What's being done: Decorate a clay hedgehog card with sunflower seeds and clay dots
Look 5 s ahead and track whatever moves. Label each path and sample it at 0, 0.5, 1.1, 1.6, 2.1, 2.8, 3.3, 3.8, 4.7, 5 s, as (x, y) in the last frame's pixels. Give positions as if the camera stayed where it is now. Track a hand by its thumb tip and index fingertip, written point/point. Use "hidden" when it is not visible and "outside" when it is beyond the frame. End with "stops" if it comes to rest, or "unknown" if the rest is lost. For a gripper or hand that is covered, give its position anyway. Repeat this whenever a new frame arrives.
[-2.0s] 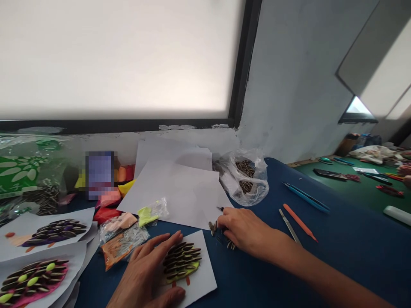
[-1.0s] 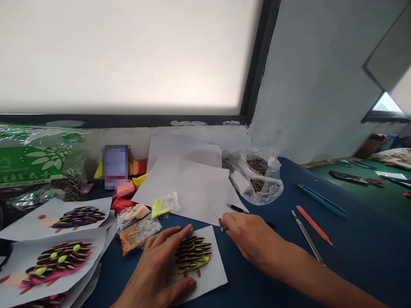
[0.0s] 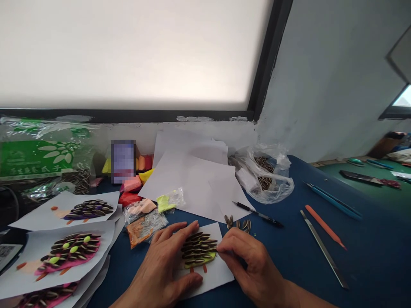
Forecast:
striped sunflower seed: hidden hidden hidden hidden hidden (224, 223) (212, 243) (213, 253) (210, 255) (210, 255)
right hand: (223, 248)/(217, 257) (237, 221)/(230, 225) (233, 221)/(229, 223) (230, 220)/(225, 220) (230, 228)/(222, 226) (234, 222)/(231, 229) (222, 241)/(214, 246) (222, 250)/(217, 259) stops

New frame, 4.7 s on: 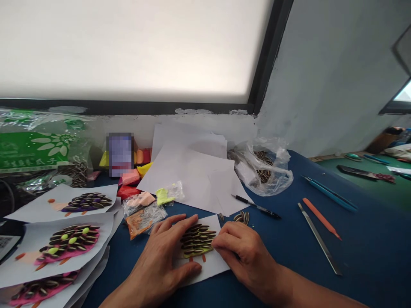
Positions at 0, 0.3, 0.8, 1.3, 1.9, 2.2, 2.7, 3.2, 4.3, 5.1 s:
left hand: (191, 258)/(198, 217) (190, 258)/(198, 217) (191, 258)/(197, 217) (190, 257)/(197, 217) (168, 233)/(179, 202) (167, 225)/(177, 203) (168, 237)/(183, 218) (185, 248)/(192, 225) (186, 255)/(192, 227) (162, 250)/(175, 214)
right hand: (219, 242)/(214, 252) (218, 241)/(214, 252) (218, 239)/(212, 249) (232, 231)/(226, 234) (234, 227)/(222, 229) (233, 230)/(220, 232) (230, 229)/(218, 234) (207, 233)/(194, 224) (198, 241)/(188, 230) (223, 208)/(209, 203)

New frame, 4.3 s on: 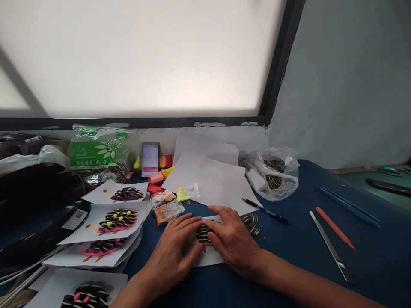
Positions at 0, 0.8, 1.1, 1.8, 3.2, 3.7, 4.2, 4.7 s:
small bag of yellow-green clay: (187, 193) (187, 193) (187, 193) (185, 189) (200, 194) (195, 167) (192, 168) (196, 182)
left hand: (200, 244)/(205, 222) (181, 237)/(191, 210) (179, 221)/(192, 205) (189, 187)/(191, 186) (206, 199)/(201, 194) (199, 171)/(198, 171) (198, 173)/(196, 173) (202, 191)/(199, 182)
right hand: (210, 233)/(202, 223) (232, 207)/(221, 202) (235, 210)/(222, 199) (236, 210)/(222, 205) (206, 188)/(205, 185) outside outside outside

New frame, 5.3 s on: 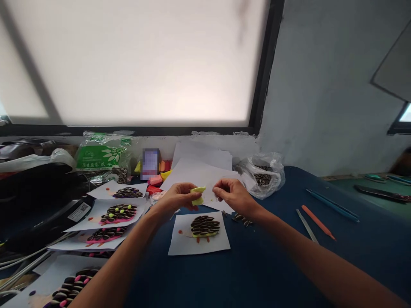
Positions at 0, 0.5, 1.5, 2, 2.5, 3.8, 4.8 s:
small bag of yellow-green clay: (202, 196) (202, 190) (203, 196) (204, 195) (203, 197) (208, 194) (194, 201)
small bag of bright pink clay: hidden hidden hidden hidden hidden (178, 191) (189, 186)
left hand: (206, 193)/(203, 196) (179, 186)/(182, 182) (182, 191)/(189, 187) (172, 191)/(173, 190) (175, 196)/(179, 198) (173, 193)/(178, 193) (188, 186)/(186, 178)
right hand: (213, 189)/(213, 195) (215, 193)/(213, 194) (211, 194)/(213, 198) (210, 198)/(210, 185) (210, 200)/(203, 195) (214, 203)/(212, 205) (212, 201)/(202, 201)

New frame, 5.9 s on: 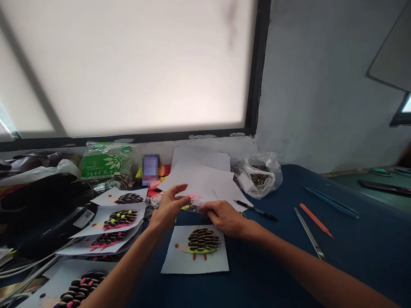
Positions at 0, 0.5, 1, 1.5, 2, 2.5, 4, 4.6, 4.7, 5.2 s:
small bag of bright pink clay: (195, 202) (203, 201) (205, 196) (203, 198) (196, 202) (193, 202) stops
left hand: (192, 198)/(188, 186) (203, 207)/(199, 191) (188, 230)/(194, 231) (191, 185)/(194, 191) (200, 199)/(199, 196) (199, 198)/(199, 198) (201, 195)/(203, 203) (200, 197)/(200, 202) (200, 197)/(200, 201) (200, 193)/(198, 202)
right hand: (207, 212)/(196, 214) (207, 196)/(204, 202) (212, 195)/(211, 198) (212, 195)/(212, 198) (206, 199)/(207, 201) (203, 203)/(202, 205) (201, 205)/(202, 205) (205, 202)/(207, 205) (203, 205)/(205, 205) (204, 206)/(202, 206)

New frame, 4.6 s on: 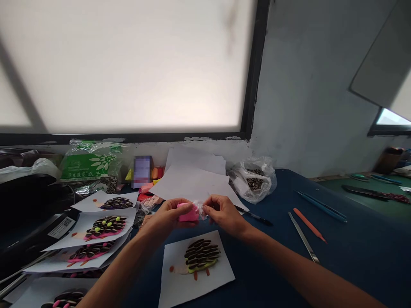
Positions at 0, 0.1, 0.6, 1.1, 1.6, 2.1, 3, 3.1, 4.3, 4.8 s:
small bag of bright pink clay: (191, 212) (190, 211) (190, 211) (191, 212) (191, 213) (190, 211) (169, 211) (170, 210) hidden hidden
left hand: (197, 202)/(196, 207) (197, 203)/(196, 207) (197, 198)/(195, 207) (200, 203)/(198, 206) (204, 208)/(197, 210) (204, 207)/(196, 207) (176, 207)/(174, 200) (175, 207)/(174, 199) (198, 197)/(194, 209) (199, 202)/(196, 209)
right hand: (202, 208)/(203, 211) (200, 210)/(202, 210) (201, 212)/(199, 212) (199, 212)/(195, 213) (202, 212)/(198, 215) (202, 211)/(197, 210) (200, 210)/(200, 215) stops

